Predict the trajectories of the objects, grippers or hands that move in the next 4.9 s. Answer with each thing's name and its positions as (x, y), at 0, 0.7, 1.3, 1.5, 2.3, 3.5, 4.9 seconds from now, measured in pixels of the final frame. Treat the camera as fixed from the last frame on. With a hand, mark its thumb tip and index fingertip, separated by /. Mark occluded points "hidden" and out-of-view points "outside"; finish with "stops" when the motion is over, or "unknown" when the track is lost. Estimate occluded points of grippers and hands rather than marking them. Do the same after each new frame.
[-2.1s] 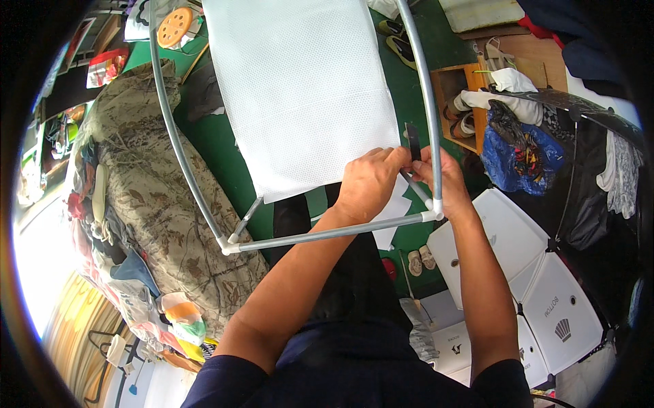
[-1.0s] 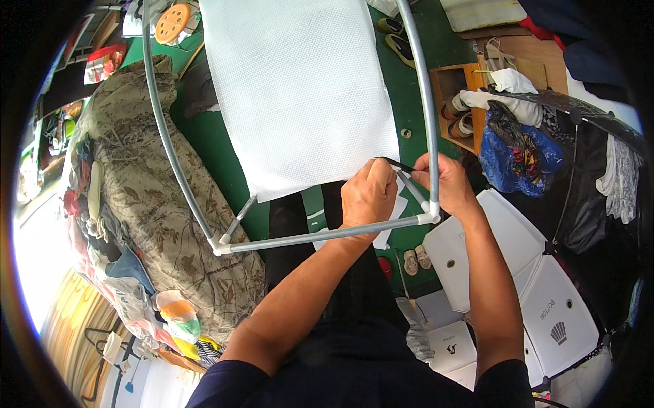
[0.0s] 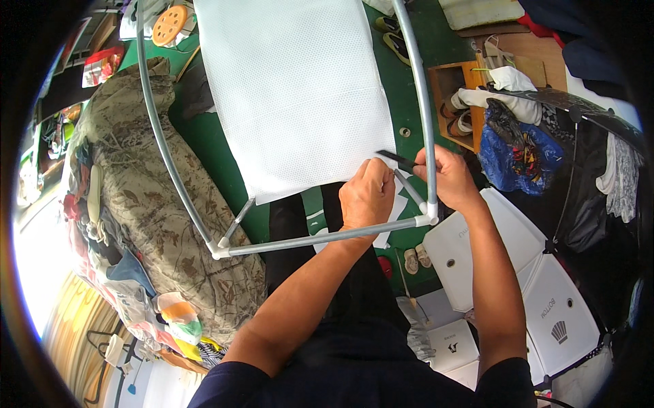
black knife blade: (396, 159) (410, 153) (430, 172) (411, 160) (393, 164) (390, 168) (396, 120)
left hand: (389, 174)/(380, 178) (382, 172)/(382, 163) (368, 168)/(368, 164) (366, 167)/(364, 166) (373, 174)/(367, 176) (377, 181)/(377, 182) (386, 187)/(386, 170)
right hand: (418, 169)/(421, 167) (430, 173)/(433, 171) (446, 185)/(449, 182) (438, 170)/(439, 169) (416, 167)/(423, 166) (405, 168)/(411, 169) (398, 161)/(402, 140)

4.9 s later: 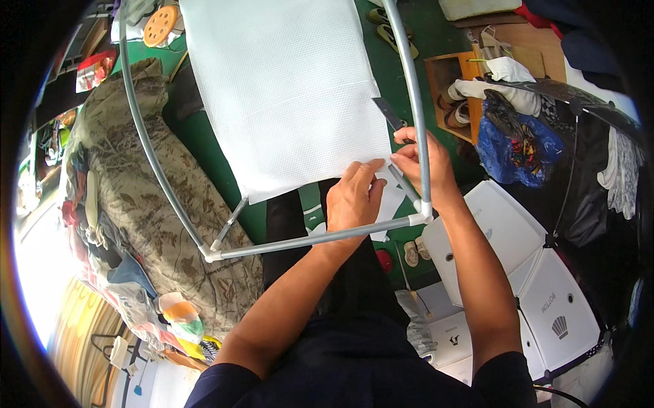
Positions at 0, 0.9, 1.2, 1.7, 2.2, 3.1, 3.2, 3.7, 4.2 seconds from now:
black knife blade: (389, 114) (395, 129) (397, 126) (401, 146) (405, 145) (407, 150) (409, 150) (407, 137) (413, 142)
white textured liner sheet: (285, 92) (284, 93) (283, 93) (285, 91) (284, 89) (278, 60) (278, 62) (273, 44) (273, 44)
left hand: (381, 183)/(381, 166) (382, 182)/(389, 160) (381, 188)/(377, 157) (390, 193)/(385, 166) (395, 187)/(392, 163) (388, 203)/(383, 168) (387, 206)/(382, 169) (372, 222)/(373, 187) (319, 235)/(314, 204)
right hand: (393, 156)/(397, 135) (395, 152)/(396, 139) (394, 159)/(398, 141) (390, 160)/(394, 139) (393, 160)/(398, 141) (398, 160)/(400, 142) (399, 161)/(401, 144) (400, 160)/(405, 145) (395, 153)/(400, 140)

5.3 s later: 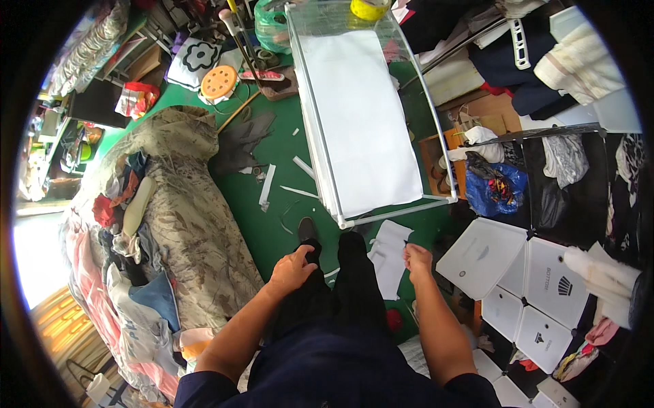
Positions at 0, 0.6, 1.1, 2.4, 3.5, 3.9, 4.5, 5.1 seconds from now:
black knife blade: hidden (314, 277) (280, 229) (322, 35) (302, 20) stops
yellow tape roll: (369, 7) (369, 7) (369, 7) (369, 7) (270, 98) (248, 201) (232, 248) (201, 265)
left hand: (314, 267)/(310, 249) (306, 276)/(309, 279) (291, 244)/(289, 246) (320, 30)/(332, 11) (242, 123)/(247, 105) (230, 233)/(226, 214) (229, 272)/(222, 257) (207, 291)/(194, 275)
right hand: (405, 248)/(405, 246) (328, 279)/(327, 276) (354, 262)/(352, 262) (357, 258)/(353, 260) (304, 229)/(306, 218) (267, 226)/(266, 211) (259, 265)/(261, 246) (226, 272)/(229, 266)

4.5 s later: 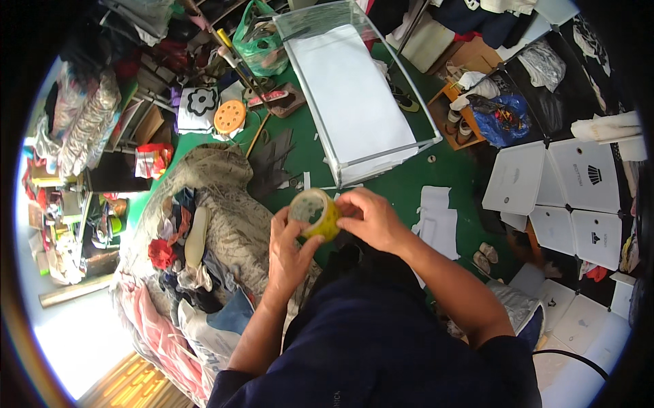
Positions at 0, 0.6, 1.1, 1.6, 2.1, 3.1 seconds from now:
yellow tape roll: (315, 215) (293, 233) (301, 240) (319, 249) (336, 249) (343, 250)
left hand: (316, 241)/(307, 228) (303, 259)/(288, 246) (309, 266)/(295, 251) (323, 272)/(312, 258) (335, 272)/(326, 258) (342, 273)/(333, 258)
right hand: (342, 222)/(339, 205) (321, 224)/(322, 219) (326, 228)/(328, 224) (340, 238)/(340, 232) (358, 243)/(362, 240) (366, 248)/(367, 244)

